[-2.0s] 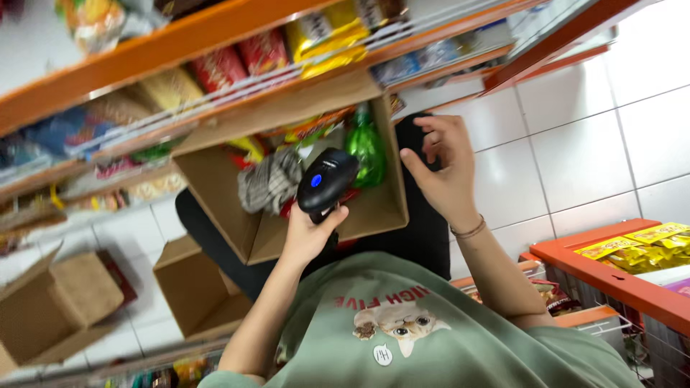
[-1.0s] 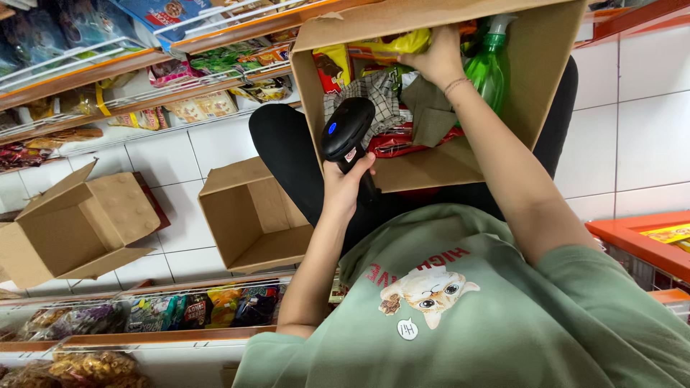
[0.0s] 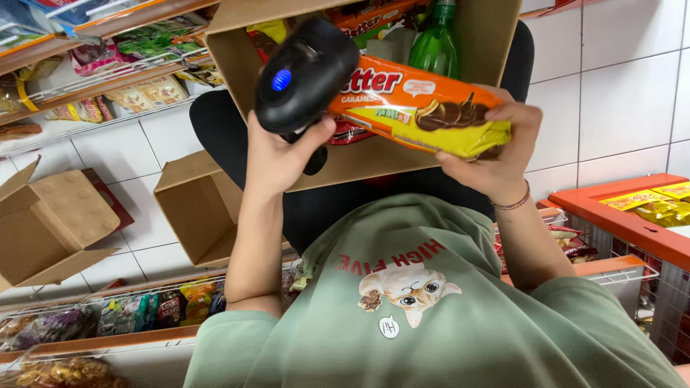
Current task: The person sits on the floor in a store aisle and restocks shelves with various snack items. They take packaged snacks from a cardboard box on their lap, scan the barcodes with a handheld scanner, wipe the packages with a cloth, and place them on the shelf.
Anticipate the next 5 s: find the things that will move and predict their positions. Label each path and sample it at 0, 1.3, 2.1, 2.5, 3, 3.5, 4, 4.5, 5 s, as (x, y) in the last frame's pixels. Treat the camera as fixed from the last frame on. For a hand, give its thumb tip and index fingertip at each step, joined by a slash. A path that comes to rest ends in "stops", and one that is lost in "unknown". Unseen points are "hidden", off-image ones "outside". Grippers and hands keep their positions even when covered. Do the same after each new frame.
black handheld barcode scanner: (305, 81) (362, 147) (334, 96) (393, 142) (684, 109) outside outside outside (503, 32)
orange Better caramel biscuit pack: (410, 106) (483, 51) (403, 94) (456, 67) outside hidden hidden hidden hidden
left hand: (337, 123)/(322, 91) (394, 182)/(378, 150) (370, 156)/(353, 83) (444, 193)/(429, 86) outside outside outside outside (531, 78)/(513, 17)
right hand: (440, 151)/(496, 112) (500, 126)/(594, 94) (445, 228)/(443, 189) (503, 176)/(528, 88) outside unknown

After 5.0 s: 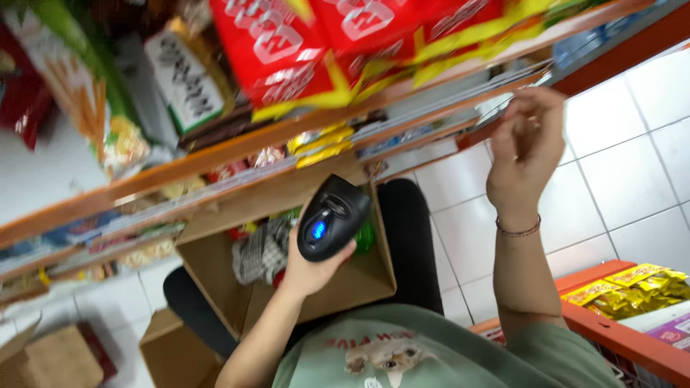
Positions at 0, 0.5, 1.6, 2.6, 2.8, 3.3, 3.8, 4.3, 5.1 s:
black handheld barcode scanner: (332, 218) (234, 259) (220, 288) (302, 306) (308, 300) (319, 309) (321, 302) (269, 287) (247, 301)
red Zyluc stick pack: hidden (273, 269) (270, 264) (297, 252) (301, 250) (313, 249) (313, 235) (307, 257) (295, 257)
left hand: (355, 244)/(337, 208) (258, 276)/(246, 260) (240, 307)/(233, 294) (304, 328)/(292, 297) (313, 326)/(309, 300) (321, 331)/(317, 311) (318, 327)/(316, 303) (267, 306)/(256, 284) (260, 316)/(248, 297)
right hand: (501, 120)/(518, 101) (330, 240)/(331, 228) (263, 252)/(254, 236) (330, 215)/(307, 214) (314, 220)/(304, 210) (336, 202)/(317, 203) (317, 235)/(314, 206) (307, 263)/(299, 235) (303, 254)/(291, 224)

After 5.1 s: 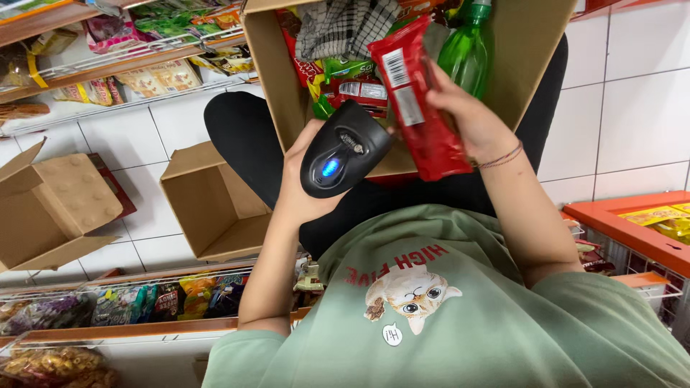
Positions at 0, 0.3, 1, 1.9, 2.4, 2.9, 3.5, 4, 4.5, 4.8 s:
black handheld barcode scanner: (345, 149) (337, 145) (204, 173) (105, 28) outside outside (293, 140) (315, 131) (304, 139) (316, 133)
red Zyluc stick pack: (418, 99) (377, 118) (323, 66) hidden hidden hidden hidden hidden hidden hidden
red Zyluc stick pack: (361, 95) (361, 95) (361, 95) (361, 95) (361, 95) (361, 95) (361, 95) (356, 106) (389, 94) (434, 102)
left hand: (359, 173)/(348, 143) (362, 179)/(327, 109) (266, 187)/(197, 99) (152, 58)/outside outside outside (317, 172)/(315, 139) (338, 158)/(333, 139) (327, 166)/(322, 154) (341, 163)/(334, 141)
right hand: (431, 95)/(409, 54) (386, 120)/(365, 76) (329, 139)/(322, 113) unknown

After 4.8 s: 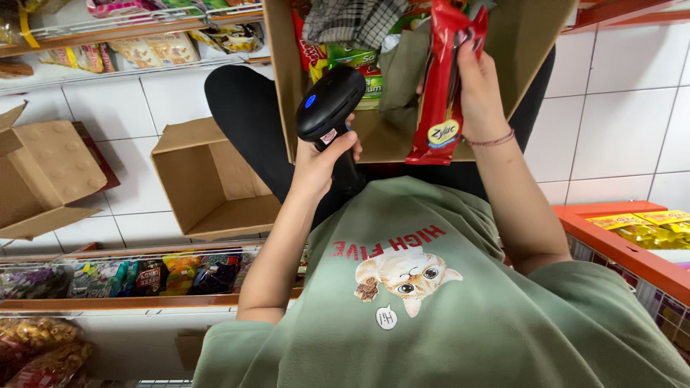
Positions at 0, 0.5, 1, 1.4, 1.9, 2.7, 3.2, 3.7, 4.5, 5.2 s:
black handheld barcode scanner: (330, 107) (385, 103) (374, 108) (381, 107) (377, 96) (347, 100) (403, 129) (388, 133) (388, 157) (318, 152)
red Zyluc stick pack: (446, 84) (426, 126) (426, 117) (437, 111) (439, 99) (464, 79) (462, 70) (457, 79) (395, 67) (332, 94)
left hand: (352, 137)/(346, 116) (403, 145)/(391, 107) (396, 149)/(381, 109) (400, 154)/(390, 114) (398, 145)/(387, 111) (376, 144)/(376, 112) (402, 160)/(398, 123) (384, 156)/(373, 121) (395, 178)/(398, 129) (354, 188)/(333, 114)
right hand: (468, 44)/(438, 53) (405, 107)/(415, 76) (425, 93)/(421, 84) (442, 87)/(449, 56) (465, 57)/(469, 29) (492, 79)/(445, 49) (449, 95)/(450, 51) (447, 101)/(450, 50) (388, 129)/(413, 68) (356, 155)/(360, 103)

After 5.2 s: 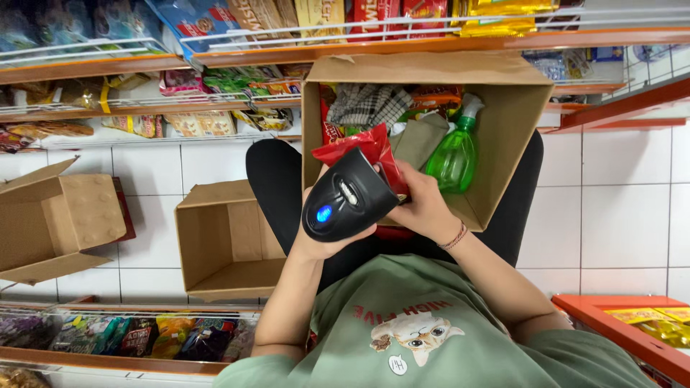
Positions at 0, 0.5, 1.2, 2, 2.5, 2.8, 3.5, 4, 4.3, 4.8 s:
black handheld barcode scanner: (347, 196) (334, 196) (254, 114) outside outside outside (332, 161) (338, 158) (333, 160) (381, 153)
red Zyluc stick pack: (364, 151) (395, 120) outside outside outside outside hidden hidden hidden hidden
green Sari Gandum biscuit pack: (364, 155) (364, 155) (364, 155) (364, 155) (364, 155) (364, 155) (364, 155) (369, 155) (369, 151) (462, 130)
left hand: (376, 229)/(363, 167) (361, 214)/(362, 166) (310, 151)/(289, 77) outside (208, 18)/outside (210, 23)/outside (361, 188)/(357, 176) (358, 188)/(352, 172) (351, 189)/(342, 168) (374, 194)/(379, 144)
right hand: (377, 205)/(383, 162) (375, 168)/(391, 135) (319, 86)/(317, 15) outside outside outside (385, 150)/(383, 131) (374, 172)/(366, 137) (378, 166)/(371, 137) (448, 133)/(473, 110)

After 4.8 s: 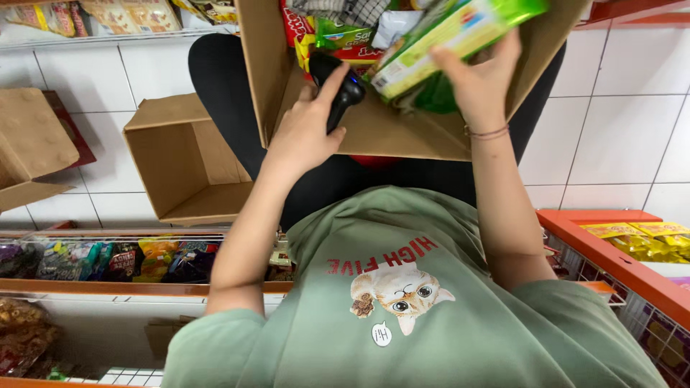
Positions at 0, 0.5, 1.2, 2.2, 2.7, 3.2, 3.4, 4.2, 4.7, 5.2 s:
black handheld barcode scanner: (339, 82) (361, 82) (394, 79) stops
green Sari Gandum biscuit pack: (453, 41) (524, 116) (508, 131) (438, 122) (550, 73) (496, 55) (474, 50) (429, 127) (482, 113) (483, 107)
olive green cloth: (405, 40) (405, 40) (394, 14) (451, 14) (378, 149) (444, 152) (457, 147) (417, 53) (413, 29) (403, 52)
checkered cloth: (345, 9) (345, 9) (345, 9) (345, 9) (345, 9) (345, 9) (345, 9) (345, 9) (345, 9) outside
left hand: (338, 134)/(341, 65) (367, 117)/(360, 62) (389, 37)/(384, 27) (434, 75)/(439, 10) (347, 139)/(375, 121) (452, 191)/(459, 165) (466, 222)/(479, 170) (412, 108)/(453, 56) (406, 20)/outside (339, 7)/outside
right hand: (434, 47)/(470, 9) (601, 97)/(547, 52) (558, 103)/(511, 73) (470, 100)/(438, 58) (679, 58)/(608, 6) (547, 40)/outside (529, 47)/(481, 20) (463, 100)/(434, 72) (525, 105)/(487, 83) (526, 99)/(499, 70)

